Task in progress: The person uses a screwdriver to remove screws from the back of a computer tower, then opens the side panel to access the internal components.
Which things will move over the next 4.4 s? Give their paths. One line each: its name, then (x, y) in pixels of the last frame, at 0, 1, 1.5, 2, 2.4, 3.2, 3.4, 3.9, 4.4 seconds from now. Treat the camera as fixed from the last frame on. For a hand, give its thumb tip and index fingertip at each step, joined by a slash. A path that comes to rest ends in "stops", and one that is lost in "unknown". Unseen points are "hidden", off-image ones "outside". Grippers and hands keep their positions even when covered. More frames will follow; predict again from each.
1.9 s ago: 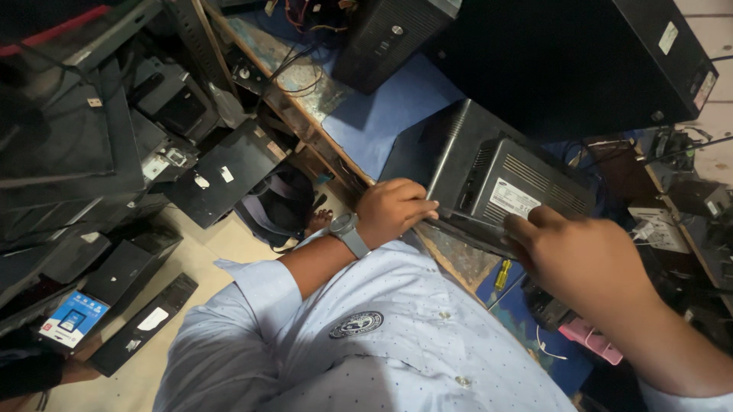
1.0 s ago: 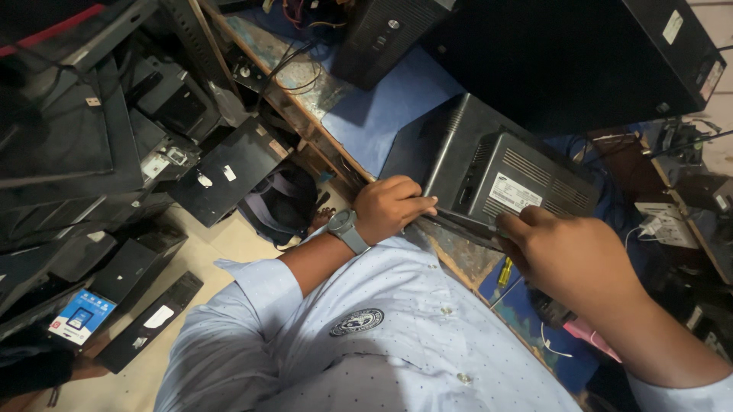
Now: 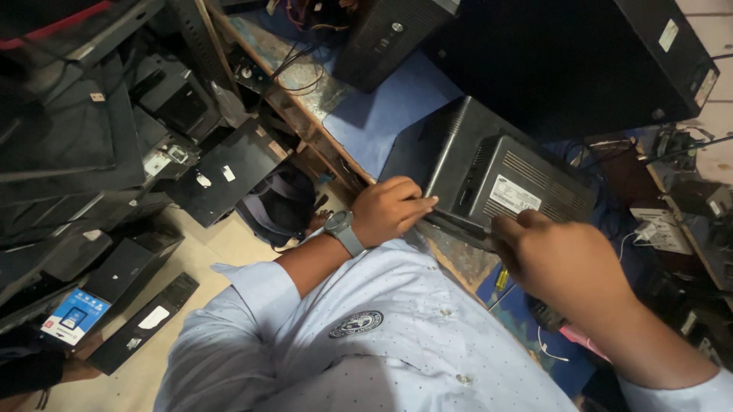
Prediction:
green-handled screwdriver: (486, 228) (480, 214) (475, 211) (484, 212) (485, 212) (485, 207) (475, 198) (472, 193) hidden
left hand: (428, 211)/(435, 200) (423, 203)/(424, 199) (425, 203)/(426, 199) (424, 203)/(426, 196) (425, 201)/(425, 195) (424, 200)/(423, 192) (423, 199)/(422, 192) (423, 201)/(422, 189) (444, 198)/(437, 182)
right hand: (499, 248)/(506, 234) (507, 233)/(503, 210) (511, 226)/(489, 206) (503, 229)/(510, 213) (508, 230)/(503, 201) (489, 224)/(502, 200) (502, 219)/(496, 207) (504, 203)/(494, 193) (453, 198)/(466, 172)

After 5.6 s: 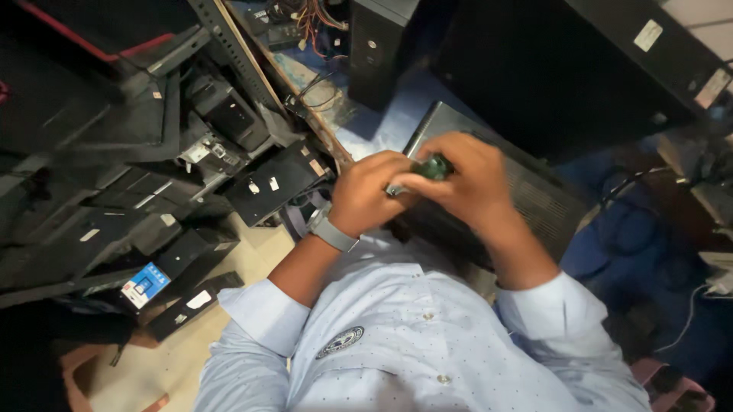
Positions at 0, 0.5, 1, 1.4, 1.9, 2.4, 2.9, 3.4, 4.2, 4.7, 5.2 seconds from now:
green-handled screwdriver: (426, 172) (409, 161) (393, 154) (389, 146) (390, 152) (398, 157) (399, 159) (402, 147) (411, 154) (411, 157) (402, 155)
left hand: (418, 191)/(413, 168) (405, 176)/(401, 158) (400, 175)/(394, 153) (392, 167)/(369, 129) (392, 171)/(367, 123) (400, 169)/(385, 127) (401, 171)/(389, 127) (397, 171)/(389, 108) (405, 171)/(399, 122) (400, 176)/(399, 110) (398, 170)/(400, 149)
right hand: (397, 179)/(417, 150) (386, 179)/(407, 141) (381, 176)/(389, 144) (389, 164)/(383, 125) (393, 169)/(386, 134) (369, 165)/(405, 139) (380, 170)/(405, 149) (397, 163)/(396, 127) (386, 156)/(420, 146) (406, 174)/(405, 139) (392, 166)/(409, 147)

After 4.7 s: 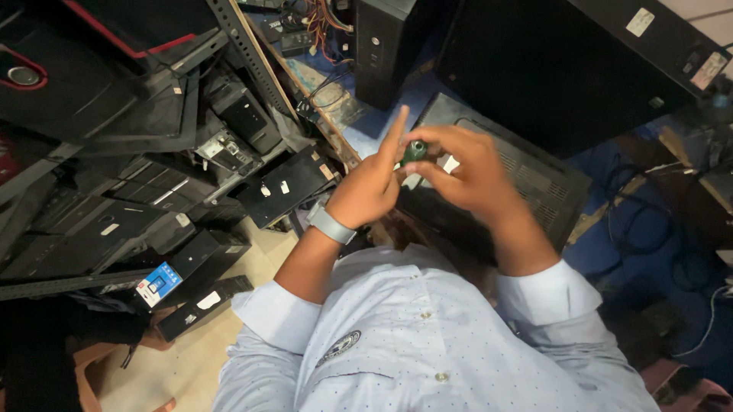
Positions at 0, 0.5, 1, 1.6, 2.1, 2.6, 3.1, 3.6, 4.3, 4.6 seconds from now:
black vented computer case with white label: (502, 181) (502, 181) (502, 181) (502, 181) (502, 181) (502, 181) (549, 190) (512, 209) (497, 217) (509, 202)
green-handled screwdriver: (413, 153) (406, 151) (354, 165) (398, 169) (386, 165) (388, 165) (427, 157) (450, 151) (443, 153) (433, 144)
left hand: (405, 172)/(401, 107) (403, 167)/(404, 146) (381, 172)/(376, 153) (403, 175)/(397, 159) (403, 174)/(396, 164) (407, 172)/(400, 161) (447, 169)/(435, 160) (468, 157)/(442, 148) (461, 159)/(443, 144) (453, 158)/(430, 156)
right hand: (409, 170)/(406, 135) (395, 163)/(411, 143) (568, 339)/(530, 327) outside (430, 338)/(430, 346) (441, 366)/(437, 372) (522, 324)/(512, 322) (516, 296)/(509, 294) (542, 275)/(522, 266) (558, 285)/(554, 263)

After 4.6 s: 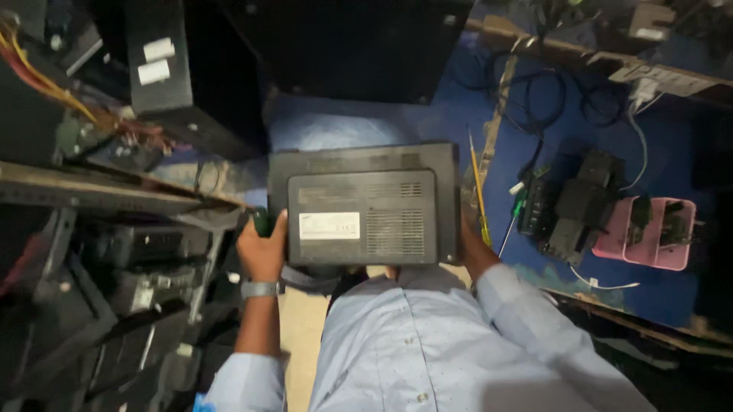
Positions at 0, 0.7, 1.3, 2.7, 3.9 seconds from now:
black vented computer case with white label: (364, 208) (419, 152) (421, 139) (388, 136) (383, 144)
green-handled screwdriver: (261, 223) (319, 197) hidden (298, 208) (415, 223)
left hand: (285, 220)/(271, 229) (334, 198)/(335, 200) (335, 184)/(336, 183) (310, 207)/(310, 211) (407, 206)/(410, 193)
right hand: (462, 234)/(455, 209) (507, 147)/(517, 166) (483, 212)/(515, 121) (439, 189)/(476, 107) (423, 250)/(415, 249)

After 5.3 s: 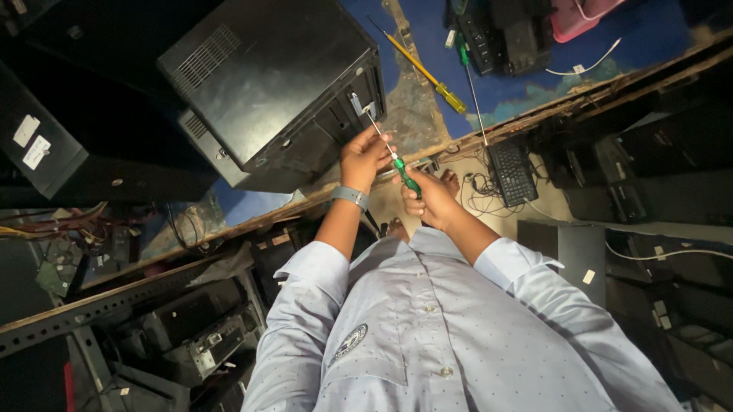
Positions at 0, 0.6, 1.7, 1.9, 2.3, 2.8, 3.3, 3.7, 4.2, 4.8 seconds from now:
left hand: (384, 140)/(381, 125) (384, 139)/(380, 125) (377, 139)/(378, 128) (382, 133)/(381, 133) (360, 81)/(344, 41) (354, 96)/(347, 67) (352, 96)/(346, 71) (352, 87)/(345, 63) (358, 80)/(345, 61) (356, 78)/(345, 58)
right hand: (411, 168)/(398, 180) (411, 167)/(398, 181) (400, 165)/(389, 172) (391, 173)/(388, 170) (403, 161)/(388, 178) (398, 157)/(389, 176) (387, 158)/(401, 180) (396, 164)/(399, 151) (386, 170)/(385, 154) (395, 153)/(385, 172)

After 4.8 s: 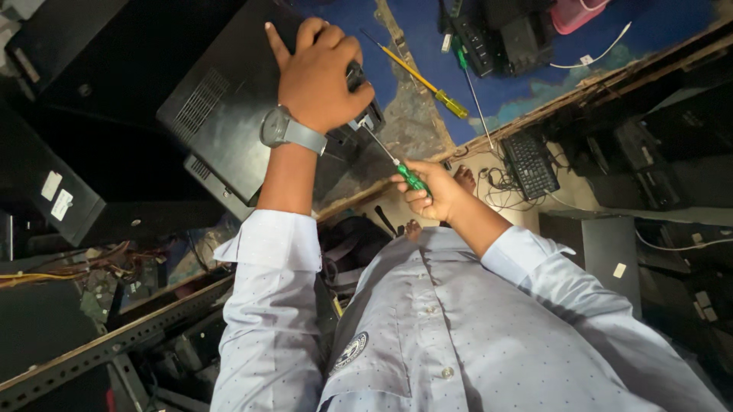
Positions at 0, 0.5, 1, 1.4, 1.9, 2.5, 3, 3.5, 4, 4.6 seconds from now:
green-handled screwdriver: (397, 164) (395, 161) (399, 164) (401, 166) (402, 165) (401, 168) (403, 171) (404, 169) (406, 168) (410, 171)
left hand: (365, 87)/(354, 68) (367, 96)/(356, 70) (367, 92)/(359, 68) (367, 93)/(358, 69) (367, 89)/(357, 67) (370, 88)/(357, 67) (371, 86)/(360, 63) (372, 86)/(361, 62) (375, 87)/(364, 58) (393, 102)/(389, 82)
right hand: (408, 159)/(398, 179) (398, 164)/(406, 186) (393, 170)/(404, 187) (398, 171)/(402, 174) (403, 172)/(401, 178) (406, 176)/(405, 185) (404, 179)/(401, 177) (403, 179)/(405, 178) (407, 182)/(409, 185) (418, 183)/(414, 179)

